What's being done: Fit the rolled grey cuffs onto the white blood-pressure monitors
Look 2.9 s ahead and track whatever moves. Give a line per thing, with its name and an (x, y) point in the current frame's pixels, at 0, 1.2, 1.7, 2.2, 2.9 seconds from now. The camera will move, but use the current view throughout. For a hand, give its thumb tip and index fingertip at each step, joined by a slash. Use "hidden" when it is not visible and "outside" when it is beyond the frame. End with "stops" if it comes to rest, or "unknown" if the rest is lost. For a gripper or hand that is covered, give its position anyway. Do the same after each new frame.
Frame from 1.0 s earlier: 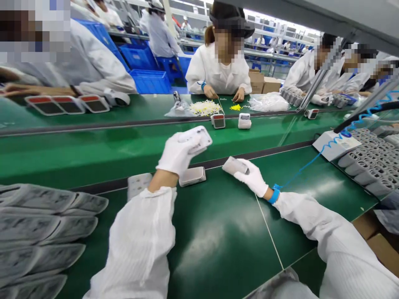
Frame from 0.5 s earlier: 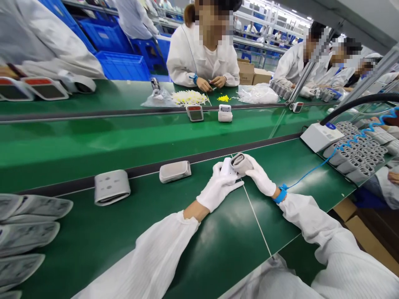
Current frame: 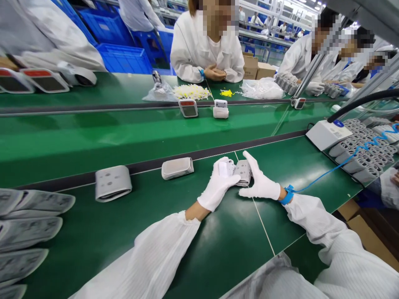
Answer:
left hand: (241, 176)/(229, 159) (242, 178)/(231, 162) (226, 164)/(228, 155) (228, 173)/(231, 158) (236, 181)/(235, 158)
right hand: (240, 189)/(243, 153) (244, 175)/(238, 158) (238, 183)/(246, 155) (237, 186)/(244, 157) (237, 189)/(241, 160)

